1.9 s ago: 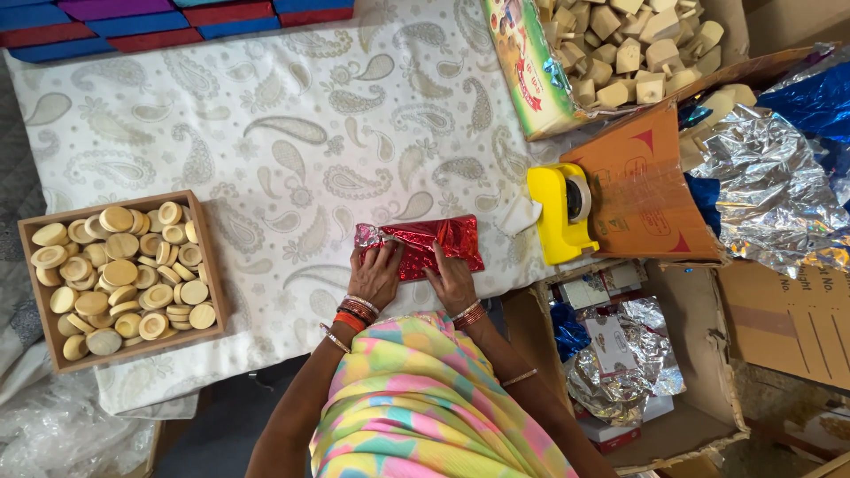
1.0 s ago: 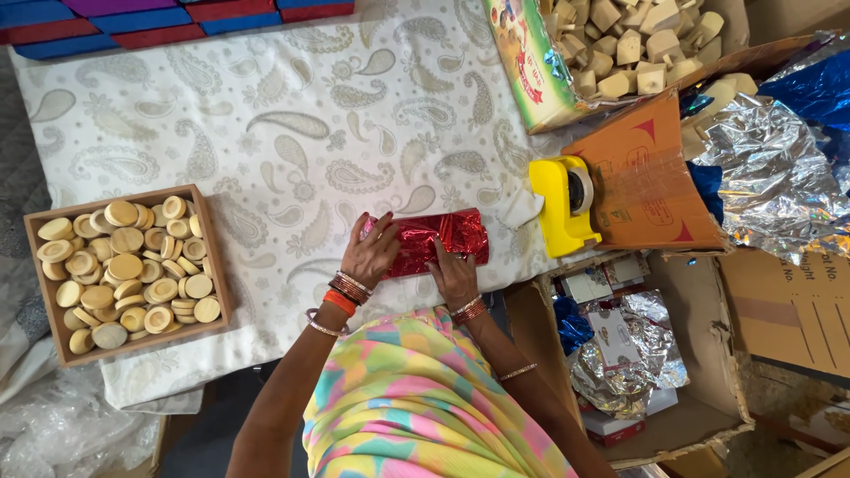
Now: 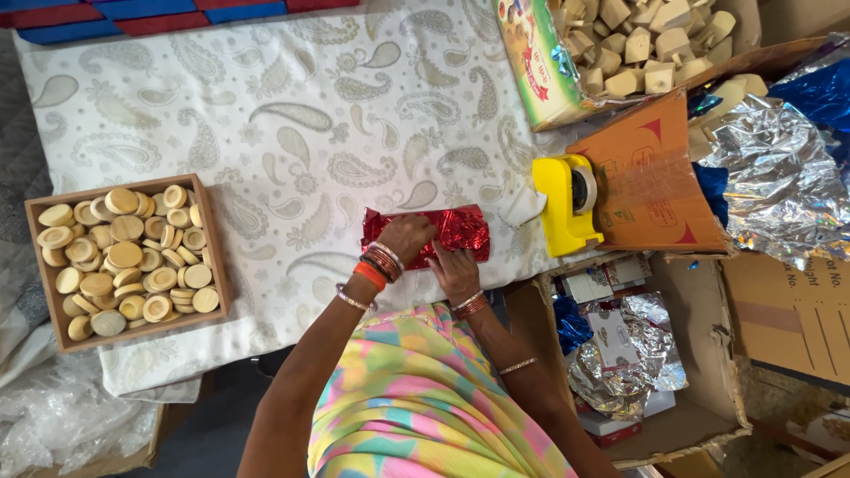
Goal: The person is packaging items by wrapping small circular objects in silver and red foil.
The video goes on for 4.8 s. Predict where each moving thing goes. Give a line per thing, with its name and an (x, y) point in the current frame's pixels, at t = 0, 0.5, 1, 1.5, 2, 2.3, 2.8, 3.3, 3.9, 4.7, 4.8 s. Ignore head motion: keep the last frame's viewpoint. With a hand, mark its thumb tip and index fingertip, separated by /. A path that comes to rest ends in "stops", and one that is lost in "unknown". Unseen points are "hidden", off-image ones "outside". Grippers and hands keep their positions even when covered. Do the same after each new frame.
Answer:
box wrapped in red foil: (426, 238) (429, 236) (428, 234) (425, 234) (426, 238) (429, 235) (426, 233) (430, 237) (430, 202) (418, 230) (410, 235)
left hand: (421, 238)/(426, 235) (410, 246)/(422, 230) (409, 241)/(431, 235) (407, 243)/(439, 234) (408, 245)/(437, 235) (410, 246)/(428, 215) (408, 234)/(427, 210) (406, 222)/(412, 207) (379, 228)/(384, 213) (374, 248)/(385, 247) (362, 254)/(379, 252)
right hand: (428, 259)/(436, 238) (428, 259)/(433, 239) (475, 275)/(474, 262) (468, 264)/(454, 246) (481, 278)/(458, 263) (443, 269)/(428, 252) (418, 277)/(403, 257) (447, 273)/(438, 256) (455, 210)/(443, 203) (452, 266)/(449, 230) (449, 271)/(445, 233)

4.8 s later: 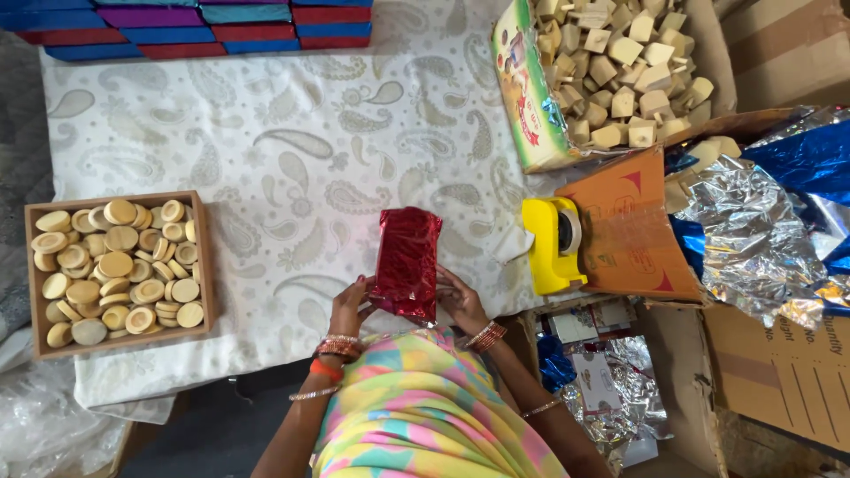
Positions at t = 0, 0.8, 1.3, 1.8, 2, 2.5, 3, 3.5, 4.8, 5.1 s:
box wrapped in red foil: (406, 264) (411, 236) (407, 232) (404, 230) (395, 230) (398, 232) (403, 234) (403, 233) (396, 237) (406, 225)
left hand: (360, 279)/(375, 278) (388, 260)/(381, 227) (390, 259)/(375, 214) (383, 249)/(374, 223) (382, 250)/(376, 223) (383, 248)/(372, 221) (386, 249)/(373, 221) (381, 247)/(372, 218) (378, 245)/(363, 215) (378, 245)/(372, 221)
right hand: (441, 301)/(439, 264) (433, 256)/(431, 241) (429, 253)/(426, 236) (447, 239)/(446, 211) (412, 245)/(414, 227) (415, 258)/(415, 250) (412, 254)/(412, 246) (418, 269)/(413, 263) (385, 230)/(381, 236) (430, 211)/(421, 209)

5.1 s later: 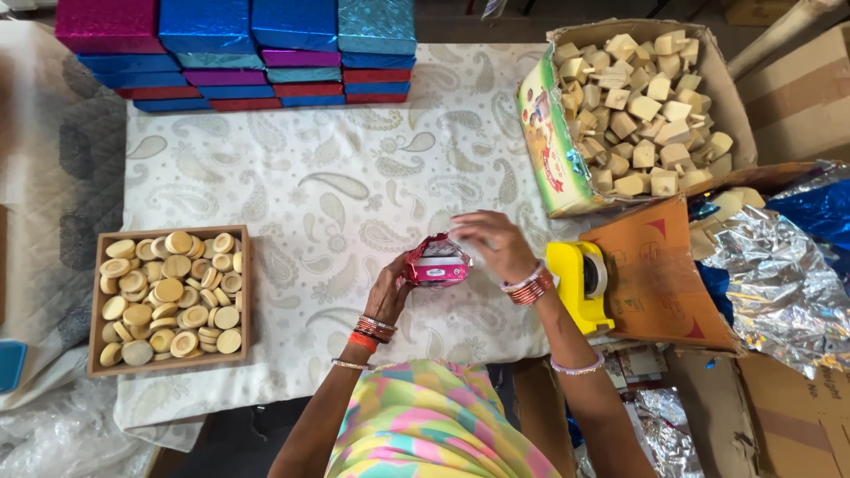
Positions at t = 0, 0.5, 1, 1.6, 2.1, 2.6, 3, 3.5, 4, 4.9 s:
left hand: (410, 283)/(405, 260) (407, 283)/(427, 264) (421, 284)/(436, 262) (423, 291)/(433, 259) (422, 287)/(433, 257) (419, 282)/(435, 267) stops
right hand: (462, 251)/(454, 249) (465, 285)/(478, 261) (457, 288)/(454, 263) (468, 284)/(447, 266) (452, 265)/(454, 239) (444, 261)/(448, 217) (443, 262)/(431, 242) (444, 262)/(440, 253) (452, 264)/(444, 263) (443, 262)/(435, 244)

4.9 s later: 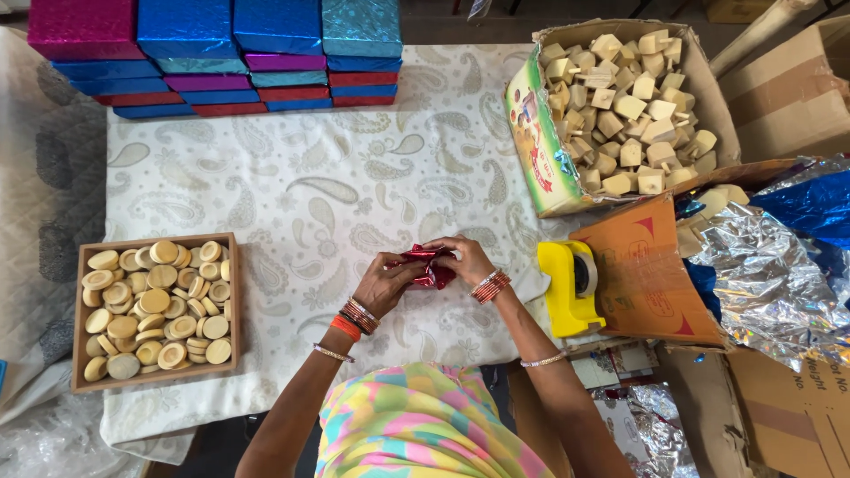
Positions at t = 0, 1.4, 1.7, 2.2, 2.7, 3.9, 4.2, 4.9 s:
left hand: (411, 283)/(425, 270) (407, 278)/(418, 265) (407, 274)/(418, 263) (406, 270)/(422, 260) (412, 277)/(422, 259) (411, 276)/(412, 269) (412, 277)/(413, 271) (413, 285)/(412, 283)
right hand: (435, 262)/(426, 245) (448, 262)/(432, 259) (446, 265)/(436, 257) (448, 265)/(437, 258) (453, 283)/(439, 249) (445, 274)/(444, 267) (442, 271)/(440, 264) (439, 282)/(437, 275)

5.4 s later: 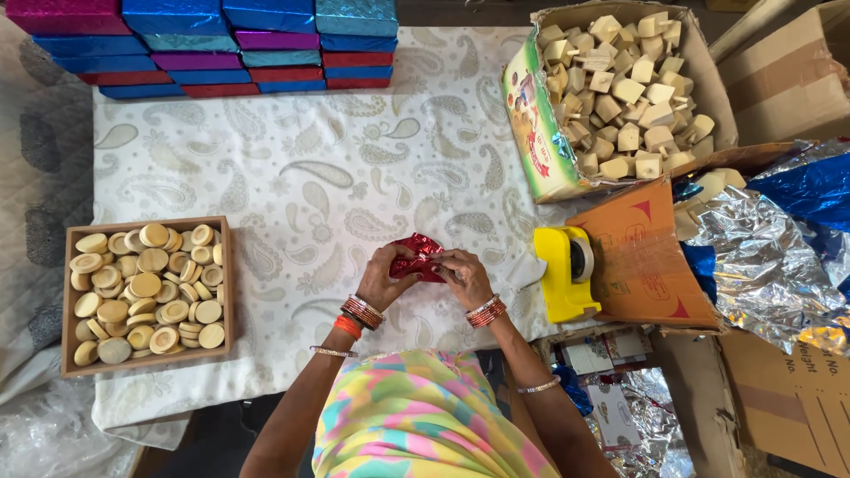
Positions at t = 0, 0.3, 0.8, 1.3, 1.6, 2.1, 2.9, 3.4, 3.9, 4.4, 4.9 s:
box wrapped in red foil: (418, 259) (417, 259) (418, 260) (418, 261) (417, 261) (418, 261) (414, 280) stops
left hand: (417, 277)/(409, 256) (414, 274)/(411, 248) (415, 278)/(409, 262) (409, 272)/(407, 266) (411, 273)/(408, 266) (411, 270)/(402, 244) (406, 304)/(381, 289) (406, 297)/(383, 289) (410, 301)/(386, 291) (410, 305)/(384, 289) (404, 294)/(383, 289)
right hand: (435, 270)/(431, 259) (433, 272)/(429, 259) (432, 271)/(433, 268) (430, 271)/(427, 262) (431, 265)/(434, 260) (431, 266)/(433, 260) (430, 306)/(428, 294) (428, 307)/(428, 300) (425, 309)/(427, 304) (420, 311)/(425, 305) (447, 293)/(445, 287)

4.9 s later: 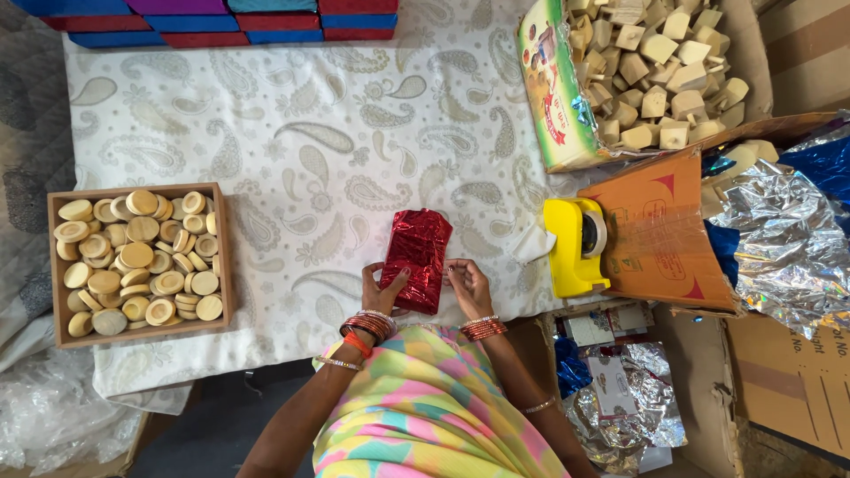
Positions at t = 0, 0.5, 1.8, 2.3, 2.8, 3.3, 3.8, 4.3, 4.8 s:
box wrapped in red foil: (416, 262) (421, 253) (423, 230) (436, 245) (438, 238) (445, 234) (436, 227) (429, 225) (426, 228)
left hand: (405, 271)/(383, 264) (401, 271)/(387, 258) (421, 267)/(401, 244) (427, 285)/(430, 266) (424, 284)/(434, 264) (427, 253)/(411, 203) (419, 250)/(400, 213) (414, 251)/(398, 222) (411, 258)/(419, 226)
right hand: (449, 270)/(447, 264) (437, 258)/(444, 251) (444, 234)/(450, 206) (452, 222)/(440, 216) (447, 210)/(441, 196) (497, 242)/(490, 221) (452, 251)/(456, 242) (462, 243)/(458, 224) (468, 246)/(451, 227)

